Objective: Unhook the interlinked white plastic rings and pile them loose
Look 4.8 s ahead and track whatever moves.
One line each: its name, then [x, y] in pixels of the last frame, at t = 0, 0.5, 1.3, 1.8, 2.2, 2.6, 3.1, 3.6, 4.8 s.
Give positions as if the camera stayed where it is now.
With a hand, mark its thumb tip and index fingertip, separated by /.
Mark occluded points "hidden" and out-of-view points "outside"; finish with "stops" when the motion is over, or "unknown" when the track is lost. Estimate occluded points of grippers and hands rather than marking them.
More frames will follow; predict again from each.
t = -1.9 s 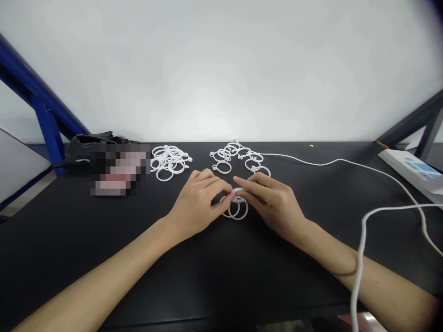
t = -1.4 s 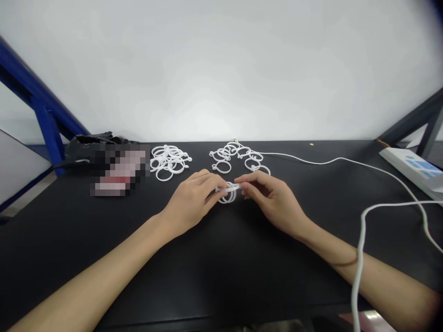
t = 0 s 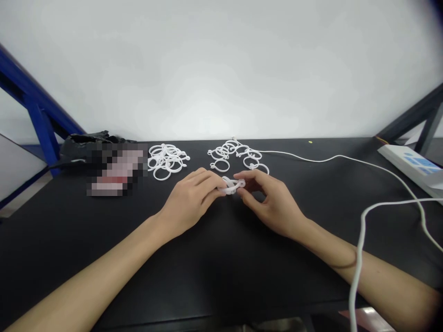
white plastic ring: [232, 186] [230, 183] [231, 179] [218, 176] [223, 181] [229, 189] [230, 189] [223, 178] hidden
white plastic ring: [229, 186] [234, 187] [239, 185] [247, 175] [238, 184] stops
white plastic ring: [233, 187] [236, 187] [240, 186] [250, 177] [245, 191] stops
left hand: [224, 189]/[226, 190] [234, 189]/[223, 185] [235, 185]/[225, 184] [218, 174]/[215, 172] [222, 181]/[220, 179] [223, 195]/[232, 199] [223, 196]/[226, 199] [220, 185]/[223, 186] [228, 199]/[228, 187]
right hand: [241, 190]/[235, 178] [235, 195]/[232, 177] [232, 195]/[235, 177] [244, 180]/[244, 167] [240, 184]/[236, 176] [240, 182]/[233, 178] [241, 182]/[237, 183] [241, 180]/[238, 173] [243, 184]/[232, 174]

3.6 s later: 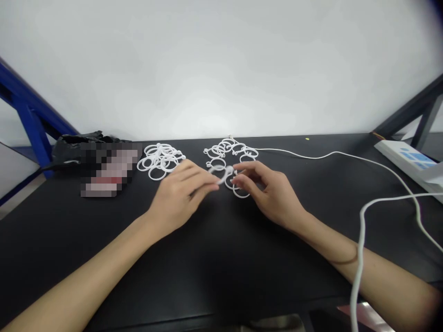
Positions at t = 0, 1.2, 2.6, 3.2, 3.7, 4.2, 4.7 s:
white plastic ring: [234, 181] [231, 181] [226, 186] hidden hidden hidden hidden
white plastic ring: [242, 189] [242, 189] [242, 189] [236, 184] [229, 187] [228, 197] [219, 201]
left hand: [216, 183]/[219, 184] [224, 197]/[224, 185] [226, 198]/[226, 198] [175, 162]/[174, 165] [222, 185]/[221, 180] [223, 189]/[226, 188] [223, 189]/[224, 192]
right hand: [238, 178]/[234, 170] [240, 181]/[227, 172] [239, 182]/[231, 182] [235, 192]/[229, 180] [229, 199]/[225, 170] [233, 194]/[223, 184] [233, 197]/[225, 190]

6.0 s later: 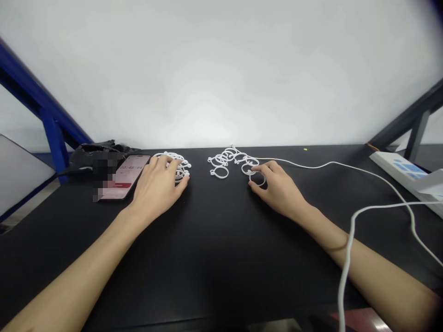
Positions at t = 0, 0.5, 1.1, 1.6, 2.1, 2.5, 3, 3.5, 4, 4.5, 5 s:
white plastic ring: [257, 178] [234, 199] [223, 207] [224, 202] [208, 187] [188, 175] [194, 175] [194, 175] [194, 175] [194, 175] hidden
white plastic ring: [221, 172] [221, 172] [221, 172] [221, 172] [221, 172] [230, 177] [224, 194] [217, 202] [221, 206] [222, 202] [199, 184]
left hand: [187, 174]/[182, 163] [226, 197]/[228, 204] [223, 195]/[225, 199] [232, 212]/[228, 195] [220, 195]/[217, 183] [194, 180]/[197, 165] [217, 197]/[222, 196] [216, 191]/[223, 188] [219, 196]/[223, 196] [226, 207]/[228, 190] [203, 189]/[204, 172]
right hand: [251, 182]/[251, 170] [229, 210]/[226, 190] [234, 203]/[226, 200] [235, 200]/[230, 198] [229, 193]/[223, 181] [229, 194]/[227, 192] [227, 202]/[225, 202] [230, 198]/[226, 191] [231, 202]/[222, 198] [233, 200]/[230, 199] [244, 184]/[244, 172]

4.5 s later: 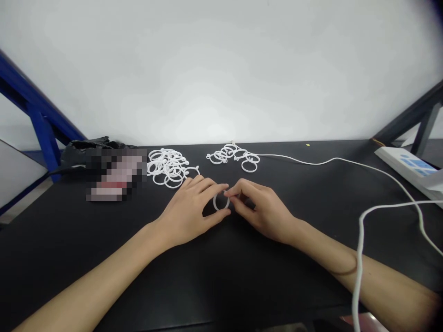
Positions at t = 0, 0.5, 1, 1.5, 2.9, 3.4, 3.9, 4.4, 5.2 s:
white plastic ring: [221, 202] [197, 183] hidden hidden hidden hidden hidden hidden hidden
white plastic ring: [249, 166] [250, 167] [225, 196] [219, 203] [219, 199] [217, 197] [191, 182] hidden hidden
white plastic ring: [241, 155] [241, 155] [224, 182] [218, 180] [218, 180] [218, 180] [222, 182] [230, 189] [229, 191]
white plastic ring: [253, 159] [253, 159] [234, 173] [232, 177] [232, 177] [232, 177] [232, 177] [234, 181] [230, 177]
left hand: [226, 208]/[227, 189] [202, 187]/[202, 170] [220, 198]/[218, 191] [213, 195]/[215, 198] [229, 207]/[225, 192] [228, 204]/[224, 189] [191, 169]/[187, 158] [220, 192]/[223, 183] [218, 189]/[219, 187]
right hand: [232, 200]/[230, 199] [244, 182]/[244, 169] [230, 204]/[229, 206] [223, 218]/[222, 216] [231, 198]/[225, 197] [231, 197]/[227, 197] [228, 201]/[223, 189] [231, 195]/[230, 195] [228, 201]/[220, 190]

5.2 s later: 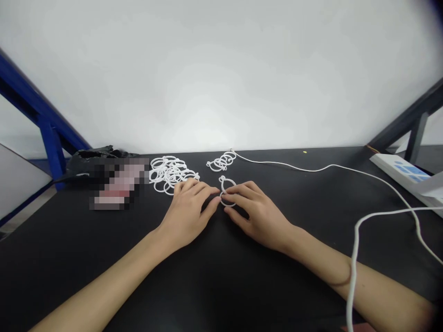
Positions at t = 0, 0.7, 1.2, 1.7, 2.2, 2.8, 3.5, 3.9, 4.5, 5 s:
white plastic ring: [228, 199] [229, 198] [229, 199] [228, 202] [218, 206] [220, 204] [219, 204] [193, 189] hidden hidden
white plastic ring: [229, 185] [219, 189] [228, 197] [228, 197] [228, 197] [228, 197] [228, 197] [230, 201] [229, 206] [223, 211]
left hand: [218, 197]/[219, 194] [218, 197]/[219, 201] [221, 202]/[225, 194] [223, 204]/[223, 204] [215, 194]/[221, 195] [228, 211]/[227, 190] [226, 211]/[226, 193] [196, 184]/[195, 168] [222, 204]/[222, 201] [218, 203]/[219, 206]
right hand: [228, 209]/[220, 198] [229, 208]/[227, 205] [236, 194]/[231, 191] [234, 197]/[230, 197] [230, 212]/[223, 203] [235, 203]/[228, 202] [234, 203]/[229, 203] [228, 211]/[224, 201] [227, 217]/[223, 187] [223, 222]/[219, 195]

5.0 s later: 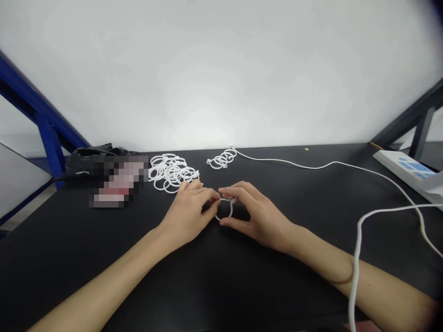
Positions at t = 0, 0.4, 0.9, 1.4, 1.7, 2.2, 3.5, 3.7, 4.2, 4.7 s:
white plastic ring: [223, 209] [221, 209] [222, 205] [191, 188] [188, 190] hidden hidden hidden hidden hidden
white plastic ring: hidden hidden [217, 163] [217, 163] [218, 165] [229, 190] [225, 197] [226, 198] [222, 201] [220, 201]
white plastic ring: hidden hidden hidden hidden [216, 166] [220, 194] [218, 191] stops
white plastic ring: hidden hidden [225, 158] [225, 158] [224, 159] [232, 182] stops
left hand: [217, 200]/[219, 204] [219, 197]/[220, 200] [228, 211]/[227, 197] [195, 177]/[193, 164] [186, 174]/[185, 162] [219, 200]/[222, 190] [222, 201]/[222, 200] [224, 204]/[225, 199] [226, 208]/[226, 187] [226, 206]/[224, 191]
right hand: [223, 220]/[219, 193] [232, 205]/[223, 201] [233, 203]/[228, 204] [225, 183]/[224, 167] [220, 170]/[221, 167] [237, 197]/[234, 193] [237, 200]/[233, 196] [239, 196]/[236, 198] [235, 202]/[228, 195] [235, 201]/[228, 198]

